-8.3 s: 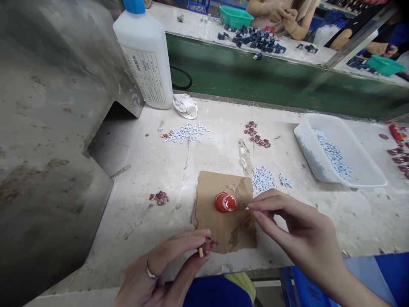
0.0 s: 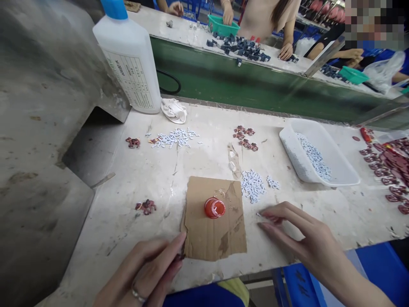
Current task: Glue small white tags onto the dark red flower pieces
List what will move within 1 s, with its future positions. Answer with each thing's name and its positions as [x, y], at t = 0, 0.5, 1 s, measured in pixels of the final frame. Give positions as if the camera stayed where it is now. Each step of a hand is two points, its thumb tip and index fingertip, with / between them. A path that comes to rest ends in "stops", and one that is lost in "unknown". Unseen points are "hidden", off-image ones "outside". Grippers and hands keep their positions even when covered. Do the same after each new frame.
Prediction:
small white tag: [259, 214] [256, 216] [223, 208]
right hand: [266, 223]/[263, 218] [262, 219]/[259, 221] [235, 211]/[224, 213]

